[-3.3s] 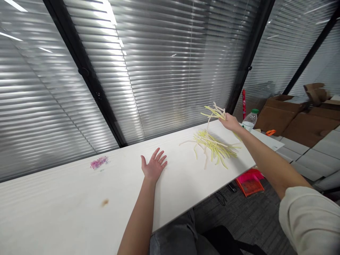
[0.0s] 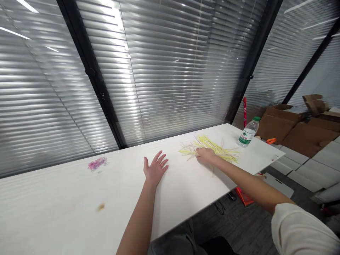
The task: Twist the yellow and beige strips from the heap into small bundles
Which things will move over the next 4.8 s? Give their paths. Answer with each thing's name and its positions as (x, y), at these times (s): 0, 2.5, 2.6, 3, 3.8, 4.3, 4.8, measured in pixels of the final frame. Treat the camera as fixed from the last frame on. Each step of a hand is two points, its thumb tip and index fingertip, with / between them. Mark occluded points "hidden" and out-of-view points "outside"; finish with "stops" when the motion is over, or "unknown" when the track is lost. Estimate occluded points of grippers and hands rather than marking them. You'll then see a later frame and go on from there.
handful of yellow and beige strips: (198, 152) (153, 154) (153, 154) (159, 155) stops
beige strip: hidden hidden hidden hidden hidden (168, 152) (165, 145)
curved beige strip: hidden (190, 152) (191, 150) (224, 132) (223, 143) stops
left hand: (146, 156)/(162, 151) (156, 155)/(151, 154) (156, 155)/(151, 153) (156, 155)/(148, 152) (156, 155)/(152, 153) (158, 154)/(161, 153) (156, 153)/(156, 151)
right hand: (198, 156)/(199, 153) (196, 151)/(192, 147) (199, 150)/(195, 148) (215, 136)/(213, 133) (188, 144)/(187, 140) (169, 151)/(166, 149) (167, 153)/(163, 148)

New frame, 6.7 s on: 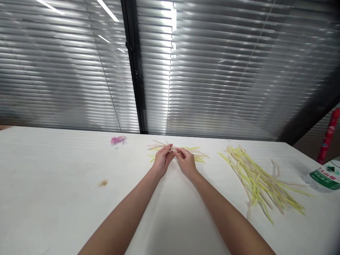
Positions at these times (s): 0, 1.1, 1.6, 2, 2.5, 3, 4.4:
beige strip: (174, 150) (176, 148) (179, 148) (176, 147) (175, 149) (174, 151) (182, 183)
left hand: (170, 146)/(172, 145) (167, 145)/(167, 143) (174, 147)/(174, 148) (177, 150)/(177, 151) (176, 149)/(176, 150) (173, 147)/(171, 150) (176, 148)/(176, 147)
right hand: (174, 152)/(174, 149) (183, 148)/(183, 151) (180, 148)/(179, 145) (178, 152)/(178, 141) (175, 155)/(176, 142) (176, 154)/(174, 149) (186, 153)/(184, 151)

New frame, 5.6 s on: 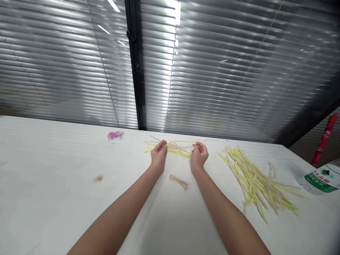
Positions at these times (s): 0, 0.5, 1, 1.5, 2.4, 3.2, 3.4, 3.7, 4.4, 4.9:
handful of yellow and beige strips: (176, 149) (176, 150) (171, 149) stops
beige strip: (195, 144) (201, 141) (197, 140) (196, 141) (180, 141) (167, 145) (166, 145) (167, 146) (168, 146) (179, 146)
left hand: (168, 146)/(165, 141) (170, 147)/(167, 141) (178, 152)/(176, 142) (181, 154)/(181, 146) (170, 143)/(168, 144) (164, 141)/(162, 142) (163, 140)/(162, 142) (163, 140)/(161, 143) (164, 140)/(165, 139) (176, 146)/(177, 145)
right hand: (196, 145)/(196, 143) (199, 149)/(201, 146) (192, 142)/(197, 142) (194, 141)/(196, 142) (185, 146)/(184, 143) (176, 153)/(172, 151) (176, 152)/(172, 149) (174, 153)/(173, 150) (176, 152)/(176, 151) (183, 146)/(187, 138)

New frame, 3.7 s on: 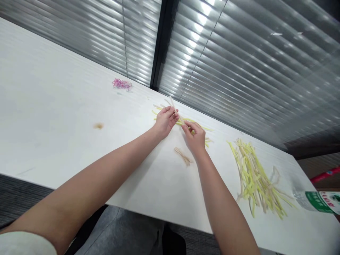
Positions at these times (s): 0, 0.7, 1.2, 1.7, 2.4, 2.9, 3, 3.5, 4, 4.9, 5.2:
beige strip: (183, 156) (183, 156) (183, 156) (183, 156) (183, 156) (183, 156) (183, 156) (183, 156) (183, 156) (195, 165) (197, 170)
beige strip: (178, 115) (179, 115) (191, 120) (192, 121) (193, 121) (193, 120) (194, 120) (194, 123) (190, 125) (184, 153) hidden
left hand: (175, 108)/(172, 109) (177, 107)/(178, 107) (189, 119)/(190, 119) (191, 125)/(193, 129) (194, 126)/(194, 132) (194, 126)/(197, 132) (195, 127)/(199, 131) (194, 132)/(194, 136) (189, 131)/(191, 136) (178, 157)/(188, 152) (180, 160)/(180, 157)
right hand: (183, 126)/(183, 122) (186, 125)/(186, 124) (196, 122)/(203, 115) (194, 122)/(197, 115) (193, 122)/(198, 116) (193, 122)/(200, 112) (194, 122)/(200, 112) (194, 123)/(198, 112) (192, 125)/(195, 114) (203, 122)/(199, 118) (201, 123)/(196, 119)

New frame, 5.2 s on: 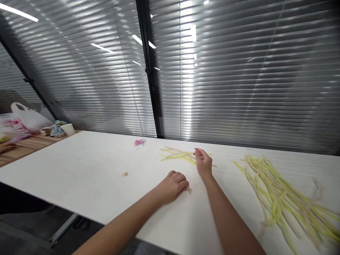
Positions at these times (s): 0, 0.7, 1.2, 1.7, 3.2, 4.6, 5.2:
beige strip: (188, 188) (84, 144) (84, 144) (84, 144) hidden hidden hidden
right hand: (196, 152)/(195, 149) (195, 153)/(194, 150) (194, 154)/(193, 152) (193, 155)/(191, 152) (186, 157)/(183, 154) (190, 158)/(185, 155) (184, 158)/(185, 155)

